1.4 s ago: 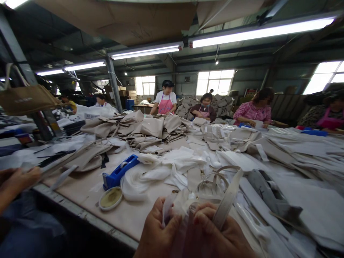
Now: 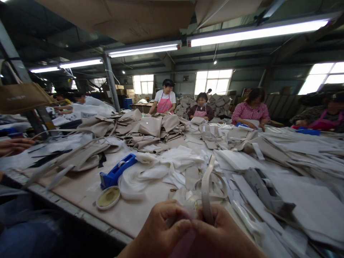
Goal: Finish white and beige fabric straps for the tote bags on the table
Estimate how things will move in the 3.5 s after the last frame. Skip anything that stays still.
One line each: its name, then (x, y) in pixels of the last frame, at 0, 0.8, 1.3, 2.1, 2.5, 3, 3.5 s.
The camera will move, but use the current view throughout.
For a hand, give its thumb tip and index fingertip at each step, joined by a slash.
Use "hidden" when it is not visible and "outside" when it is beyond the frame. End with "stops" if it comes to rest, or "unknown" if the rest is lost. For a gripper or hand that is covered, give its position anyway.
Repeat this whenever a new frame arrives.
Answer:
beige bag with long straps: (199, 219) (209, 223) (204, 223) (207, 223) (204, 220) (202, 222) (195, 224)
translucent white strap sleeve: (185, 226) (186, 229) (188, 222) (188, 228) (185, 224) (184, 236) (172, 233)
left hand: (192, 226)/(191, 230) (192, 223)/(190, 229) (194, 224)/(195, 229) (192, 223)/(193, 234) (190, 218)/(193, 231) (185, 238)/(189, 241) (175, 226)/(186, 227)
right hand: (187, 221)/(203, 232) (226, 194)/(212, 200) (205, 211)/(193, 208) (223, 190)/(206, 192) (199, 214)/(188, 195) (216, 170)/(205, 170) (205, 178)/(191, 174)

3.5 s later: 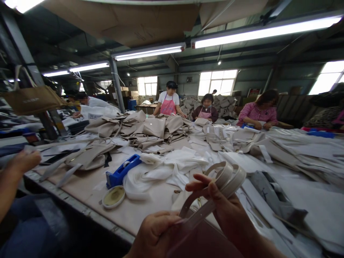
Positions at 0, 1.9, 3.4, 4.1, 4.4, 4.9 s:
beige bag with long straps: (202, 226) (208, 200) (221, 211) (221, 213) stops
translucent white strap sleeve: (177, 233) (203, 192) (214, 200) (214, 202) (218, 200) (218, 202)
right hand: (211, 180)/(196, 175) (207, 174)/(202, 180) (222, 187)/(225, 189) (225, 188)/(225, 192) (231, 184)/(230, 189) (231, 185)/(234, 192)

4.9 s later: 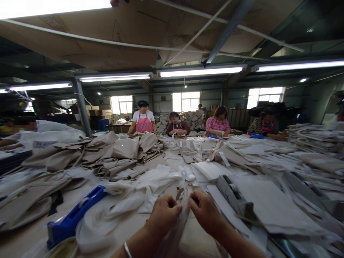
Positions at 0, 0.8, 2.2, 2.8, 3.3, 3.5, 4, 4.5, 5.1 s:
beige bag with long straps: (184, 237) (188, 237) (185, 250) (185, 253) (185, 252) (185, 252) (184, 251) (181, 246) (179, 245)
translucent white strap sleeve: (180, 222) (183, 226) (189, 238) (191, 240) (190, 239) (191, 239) (191, 239) (188, 239) (185, 235)
left hand: (180, 206)/(177, 210) (182, 210)/(178, 213) (184, 228)/(189, 224) (186, 227)/(190, 232) (188, 223)/(189, 225) (187, 231)/(189, 230) (185, 224)/(188, 226) (181, 222)/(181, 223) (177, 218)/(179, 219)
right hand: (191, 200)/(193, 206) (186, 205)/(191, 209) (191, 209)/(196, 213) (193, 210)/(198, 215) (194, 211)/(199, 216) (193, 211)/(198, 216) (194, 211)/(199, 215) (190, 216)/(197, 220) (191, 213)/(191, 215)

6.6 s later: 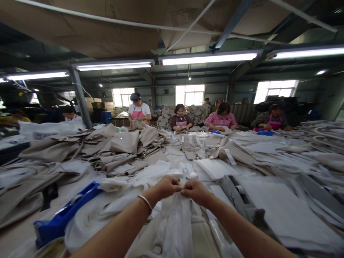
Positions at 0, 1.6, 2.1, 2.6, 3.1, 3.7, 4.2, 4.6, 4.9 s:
beige bag with long straps: (175, 237) (179, 231) (175, 236) (175, 241) (178, 239) (178, 239) (175, 253) outside (179, 247)
translucent white strap sleeve: (179, 226) (190, 223) (189, 230) (192, 233) (195, 230) (198, 230) (196, 233) (197, 234) (202, 229)
left hand: (183, 189)/(178, 191) (178, 176)/(182, 191) (179, 190)/(180, 193) (185, 201)/(186, 203) (181, 195)/(186, 198) (180, 191)/(186, 190) (183, 189)/(185, 193) (183, 194)/(186, 192) (187, 195)/(191, 189)
right hand: (182, 193)/(185, 196) (185, 202)/(187, 205) (184, 208)/(188, 213) (185, 205)/(188, 210) (186, 199)/(188, 203) (188, 196)/(189, 201) (186, 185)/(186, 188) (187, 183)/(187, 186) (191, 185)/(193, 189)

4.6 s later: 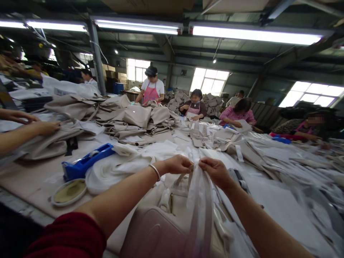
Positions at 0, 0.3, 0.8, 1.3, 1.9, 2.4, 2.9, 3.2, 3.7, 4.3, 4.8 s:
beige bag with long straps: (177, 219) (180, 212) (182, 206) (182, 204) (182, 204) (181, 209) (184, 231) (187, 240) outside (180, 251) outside
translucent white strap sleeve: (200, 206) (206, 204) (204, 200) (203, 197) (200, 197) (198, 201) (200, 215) (202, 223) (187, 238) (180, 238) (185, 222)
left hand: (193, 172)/(195, 172) (194, 174)/(198, 171) (202, 175)/(200, 175) (191, 173)/(191, 175) (191, 170)/(189, 173) (190, 167)/(190, 167) (214, 189)/(208, 187) (206, 167)/(203, 166) (208, 212)/(212, 224) (204, 174)/(203, 184) (202, 156)/(198, 164)
right hand: (199, 163)/(198, 167) (203, 167)/(203, 171) (197, 164)/(197, 169) (197, 165)/(196, 169) (195, 165)/(194, 168) (193, 164)/(193, 167) (198, 158)/(198, 160) (207, 184)/(196, 190) (213, 153)/(211, 148) (197, 160)/(196, 154) (183, 185)/(176, 182)

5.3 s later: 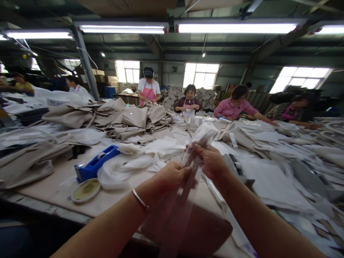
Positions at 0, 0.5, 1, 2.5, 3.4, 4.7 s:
beige bag with long straps: (188, 211) (188, 213) (188, 209) (190, 202) (191, 209) (191, 208)
translucent white strap sleeve: (187, 185) (184, 187) (186, 186) (199, 177) (190, 173) (191, 175)
left hand: (197, 168)/(198, 183) (199, 163)/(196, 168) (190, 160)/(186, 173) (184, 160)/(180, 168) unknown
right hand: (193, 145)/(194, 144) (190, 151)/(187, 152) (188, 154)/(186, 155) (199, 146)/(194, 148) (194, 153)/(194, 162) (197, 154)/(199, 169)

